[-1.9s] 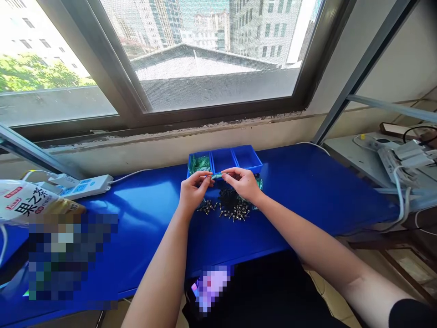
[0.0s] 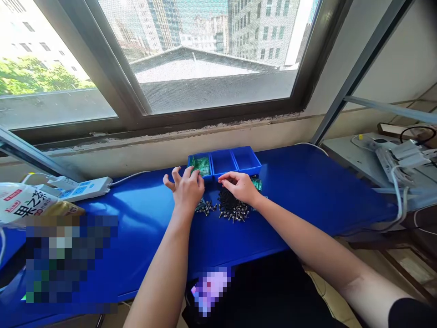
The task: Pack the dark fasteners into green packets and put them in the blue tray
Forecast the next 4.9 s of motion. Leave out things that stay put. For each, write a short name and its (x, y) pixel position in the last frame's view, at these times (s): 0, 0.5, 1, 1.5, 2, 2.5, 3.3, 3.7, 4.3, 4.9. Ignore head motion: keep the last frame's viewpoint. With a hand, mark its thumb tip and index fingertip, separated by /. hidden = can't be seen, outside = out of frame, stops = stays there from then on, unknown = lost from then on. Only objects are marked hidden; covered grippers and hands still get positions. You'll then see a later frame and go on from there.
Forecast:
small green packet: (200, 206) (200, 206) (197, 200) (206, 188) (207, 167) (215, 179) (231, 167) stops
pile of dark fasteners: (231, 205) (231, 205) (231, 205) (231, 205) (231, 205) (231, 205) (236, 207) (240, 209) (229, 189) (230, 195)
left hand: (201, 177)/(204, 172) (198, 175)/(202, 170) (180, 173)/(186, 169) (182, 174)/(188, 170) (208, 178)/(201, 166) (209, 179)/(208, 178) (238, 196)/(226, 176) (253, 225)/(243, 187) (235, 198)/(226, 179) (243, 200)/(235, 185)
right hand: (222, 182)/(218, 181) (210, 210)/(206, 208) (201, 223)/(200, 211) (210, 199)/(205, 179) (222, 182)/(215, 167) (221, 180)/(223, 176) (236, 163)/(236, 164) stops

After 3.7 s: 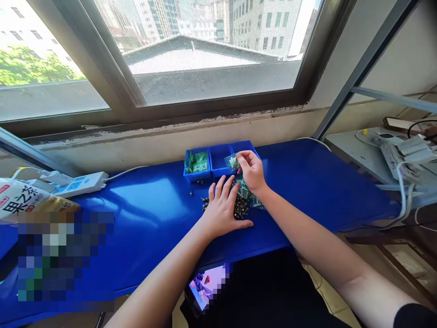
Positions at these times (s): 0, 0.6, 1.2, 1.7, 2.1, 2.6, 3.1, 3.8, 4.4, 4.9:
small green packet: (232, 162) (231, 163) (230, 163) (225, 166) (218, 171) (214, 176) (213, 173) stops
pile of dark fasteners: (236, 207) (226, 185) (227, 192) (219, 191) stops
left hand: (251, 222)/(241, 183) (232, 195)/(224, 175) (241, 196)/(233, 181) (218, 169)/(215, 169) (205, 175)/(209, 172) (209, 178)/(210, 178) (206, 175)/(207, 174) (209, 176)/(205, 175) (209, 175)/(204, 169) (206, 176)/(207, 173)
right hand: (238, 155)/(237, 157) (235, 156)/(234, 158) (236, 156)/(235, 158) (232, 159)/(231, 161) (224, 166)/(224, 167) (220, 174)/(219, 171) (223, 168)/(220, 172) (219, 173)/(220, 172) (220, 172)/(220, 171) (222, 169)/(220, 171)

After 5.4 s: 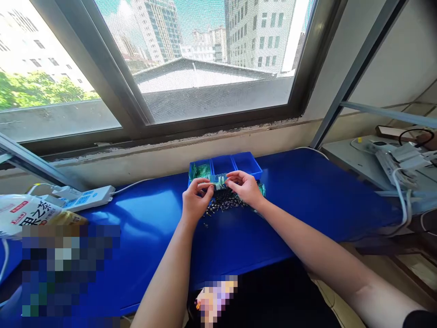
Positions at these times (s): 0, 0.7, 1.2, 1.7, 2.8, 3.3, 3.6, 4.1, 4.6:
small green packet: (219, 182) (220, 180) (219, 183) (220, 182) (219, 181) (219, 182) (218, 183) (201, 167) (206, 170)
left hand: (214, 187)/(210, 182) (210, 187)/(214, 183) (212, 187)/(212, 185) (213, 185)/(212, 183) (216, 188)/(210, 183) (213, 187)/(214, 184) (211, 187)/(214, 183) (196, 169)/(196, 167) (202, 167)/(204, 166)

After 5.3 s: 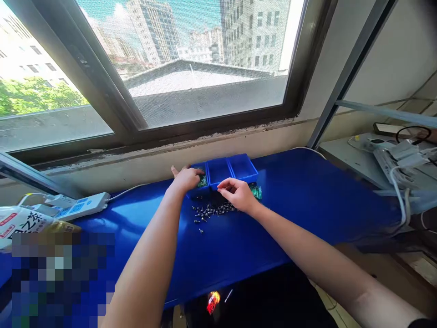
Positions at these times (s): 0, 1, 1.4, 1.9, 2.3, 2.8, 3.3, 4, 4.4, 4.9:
small green packet: (256, 191) (250, 192) (227, 191) (213, 198) (211, 196) (212, 193) (213, 191) stops
left hand: (196, 177)/(205, 175) (193, 188)/(199, 188) (203, 191)/(206, 185) (210, 194)/(210, 195) (205, 192)/(206, 193) stops
right hand: (219, 191)/(218, 189) (253, 198)/(251, 189) (234, 188)/(232, 188) (217, 197)/(216, 192) (217, 196)/(217, 191) (221, 189)/(219, 188) (221, 188)/(219, 187) (222, 188)/(221, 178) (223, 186)/(223, 188) (224, 183)/(221, 186)

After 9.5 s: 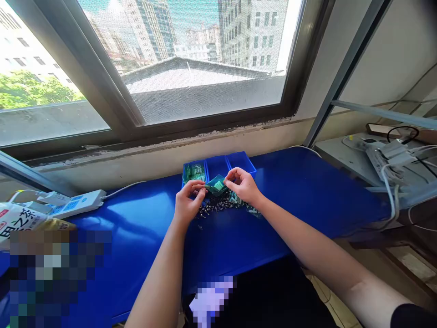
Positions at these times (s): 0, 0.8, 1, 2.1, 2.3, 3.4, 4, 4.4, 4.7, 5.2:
left hand: (206, 189)/(205, 184) (212, 192)/(211, 191) (209, 190)/(208, 189) (209, 190)/(209, 189) (209, 190)/(209, 189) (211, 191)/(208, 191) (207, 189)/(204, 185) (210, 191)/(209, 188) (211, 192)/(211, 190) (209, 191)/(209, 186)
right hand: (223, 182)/(227, 180) (218, 192)/(219, 182) (217, 194)/(217, 181) (219, 191)/(217, 189) (219, 189)/(218, 188) (222, 182)/(221, 177) (221, 185)/(222, 187) (221, 185)/(220, 187) (219, 187)/(219, 188) (219, 189)/(217, 185)

